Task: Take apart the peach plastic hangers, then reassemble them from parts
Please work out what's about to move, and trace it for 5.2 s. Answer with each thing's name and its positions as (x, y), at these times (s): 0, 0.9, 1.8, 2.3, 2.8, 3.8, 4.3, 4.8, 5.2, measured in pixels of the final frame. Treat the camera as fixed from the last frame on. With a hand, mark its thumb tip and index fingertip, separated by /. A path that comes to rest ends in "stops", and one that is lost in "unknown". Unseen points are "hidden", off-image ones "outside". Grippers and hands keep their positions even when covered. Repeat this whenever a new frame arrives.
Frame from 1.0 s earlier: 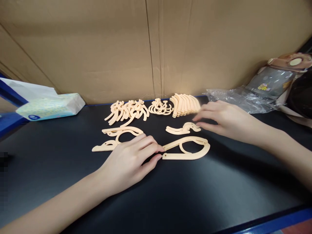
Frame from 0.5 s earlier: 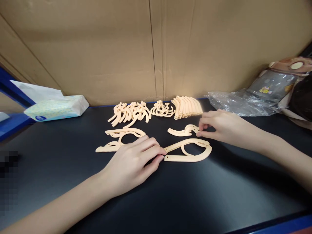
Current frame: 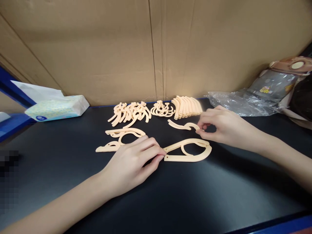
peach folding hanger: (192, 150) (185, 151) (189, 140) (192, 137) (192, 137) (191, 137) (191, 139) (190, 143) (191, 142)
peach curved hanger clip: hidden (166, 157) (157, 150) (159, 158) (158, 157) (157, 163) (158, 166) (161, 170) (161, 171)
left hand: (160, 156)/(165, 157) (164, 162)/(161, 163) (156, 152)/(155, 155) (159, 160)/(153, 167) (156, 161)/(156, 167) (168, 167)/(154, 167) (169, 171)/(152, 171) (167, 170)/(151, 172) (166, 169)/(153, 172)
right hand: (199, 130)/(203, 133) (180, 171)/(183, 158) (186, 164)/(181, 164) (184, 161)/(178, 159) (181, 161)/(179, 158) (180, 163)/(170, 154) (181, 166)/(172, 159) (183, 167)/(173, 167) (185, 168)/(172, 164)

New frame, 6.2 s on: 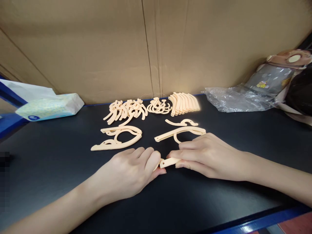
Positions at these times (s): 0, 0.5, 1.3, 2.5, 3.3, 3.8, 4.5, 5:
peach folding hanger: (186, 138) (185, 138) (182, 137) (185, 146) (187, 149) (186, 148) (186, 146) (186, 145)
peach curved hanger clip: (156, 166) (156, 169) hidden (112, 153) (131, 138) (128, 136) (147, 139) (163, 144)
left hand: (162, 168)/(149, 169) (165, 171)/(153, 169) (162, 166)/(153, 173) (149, 171)/(152, 171) (146, 163)/(163, 163) (150, 154)/(160, 150) (151, 149)/(145, 144) (163, 163)/(159, 150)
right hand: (178, 164)/(169, 160) (178, 163)/(168, 157) (173, 166)/(168, 159) (181, 135)/(175, 132) (185, 132)/(178, 131) (185, 132)/(180, 131) (186, 131)/(180, 129) (185, 131)/(180, 128)

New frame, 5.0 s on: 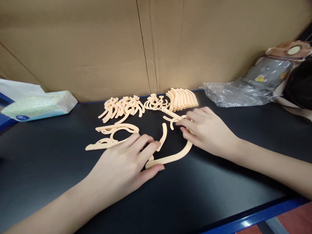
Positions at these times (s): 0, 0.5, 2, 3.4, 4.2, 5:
peach folding hanger: (185, 142) (185, 142) (175, 148) (171, 160) (160, 156) (158, 154)
peach curved hanger clip: (161, 142) (170, 150) (159, 142) (163, 151) (158, 139) (159, 139)
peach curved hanger clip: (171, 114) (171, 114) (171, 114) (171, 114) (171, 114) (182, 134)
left hand: (160, 162)/(157, 148) (161, 169)/(164, 157) (155, 156)/(160, 149) (162, 174)/(166, 151) (158, 162)/(158, 144) (156, 160)/(157, 144)
right hand: (183, 127)/(179, 124) (183, 128)/(178, 127) (177, 145)/(171, 143) (180, 145)/(172, 146) (182, 132)/(177, 132) (192, 142)/(186, 144)

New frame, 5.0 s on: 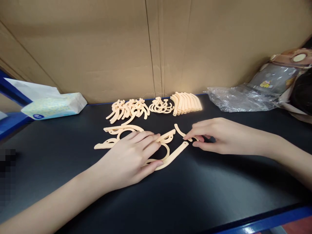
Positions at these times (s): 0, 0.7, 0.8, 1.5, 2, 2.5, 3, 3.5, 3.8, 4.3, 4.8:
peach folding hanger: (163, 155) (162, 155) (162, 154) (166, 152) (163, 146) (163, 145) (164, 145) (163, 145) (164, 148) (165, 149) (165, 150)
peach curved hanger clip: (165, 140) (167, 140) (167, 139) (168, 139) (166, 132) (165, 131) (167, 135) (167, 134) (167, 134) (166, 136) (166, 137)
peach curved hanger clip: (187, 136) (189, 136) (196, 136) (194, 137) (190, 133) (192, 135) (193, 135) (194, 136) (193, 136) (191, 139) (193, 141)
left hand: (162, 160)/(163, 145) (153, 157)/(164, 144) (154, 155)/(164, 143) (168, 168)/(167, 169) (162, 157)/(161, 164) (161, 156)/(160, 163) (162, 158)/(161, 163) (162, 157)/(161, 160) (162, 158)/(168, 153) (165, 161)/(168, 156) (165, 161)/(170, 156)
right hand: (197, 144)/(190, 146) (206, 143)/(198, 145) (203, 146)/(201, 148) (195, 141)/(195, 143) (193, 134)/(187, 139) (188, 147)/(190, 149) (189, 148)/(194, 151) (188, 145)/(200, 149) (187, 145)/(197, 150) (185, 147)/(195, 151) (184, 151)/(197, 153)

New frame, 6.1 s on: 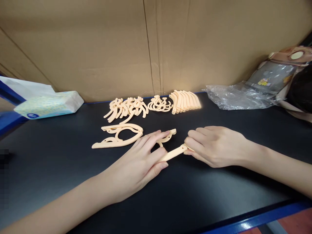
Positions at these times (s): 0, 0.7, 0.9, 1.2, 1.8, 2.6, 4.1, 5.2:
peach curved hanger clip: (166, 138) (167, 141) (167, 141) (167, 142) (165, 136) (164, 134) (164, 131) (163, 135)
peach curved hanger clip: (191, 149) (192, 151) (193, 152) (195, 154) (195, 146) (194, 136) (186, 151) (175, 144)
left hand: (163, 163)/(164, 163) (164, 164)/(164, 166) (163, 165)/(165, 166) (164, 165)/(168, 164) (154, 149)/(166, 146) (157, 150)/(163, 143) (151, 147)/(165, 137) (150, 147)/(161, 141)
right hand: (186, 150)/(194, 148) (184, 151)/(193, 150) (185, 152)/(193, 151) (187, 154)/(196, 155) (198, 149)/(194, 156) (189, 146)/(197, 142) (191, 155)/(187, 158) (186, 141)/(178, 139)

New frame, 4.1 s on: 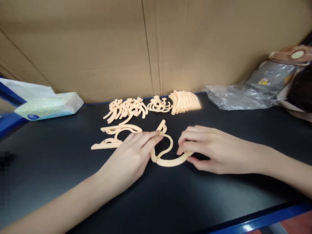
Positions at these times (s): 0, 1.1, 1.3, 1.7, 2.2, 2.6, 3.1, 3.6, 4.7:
peach folding hanger: (165, 150) (166, 151) (166, 151) (178, 159) (179, 162) (169, 145) (171, 145) (171, 144) (168, 154)
peach curved hanger clip: (163, 132) (162, 136) (162, 135) (165, 151) (165, 167) (159, 152) (159, 153) (159, 152) (160, 163)
peach curved hanger clip: (185, 153) (174, 145) (174, 146) (182, 148) (168, 152) (157, 140) (158, 138) (159, 137) hidden
left hand: (150, 148)/(164, 138) (149, 148)/(160, 142) (148, 147)/(162, 140) (158, 154)/(165, 140) (166, 180)/(169, 135) (159, 160)/(159, 136) (161, 164)/(158, 138) (159, 160)/(158, 139) (160, 165)/(169, 146)
right hand: (190, 157)/(186, 160) (185, 142)/(177, 140) (185, 144)/(176, 141) (185, 145)/(166, 133) (182, 147)/(166, 127) (181, 142)/(192, 145) (182, 141)/(191, 147) (182, 141)/(190, 146) (179, 155)/(184, 156)

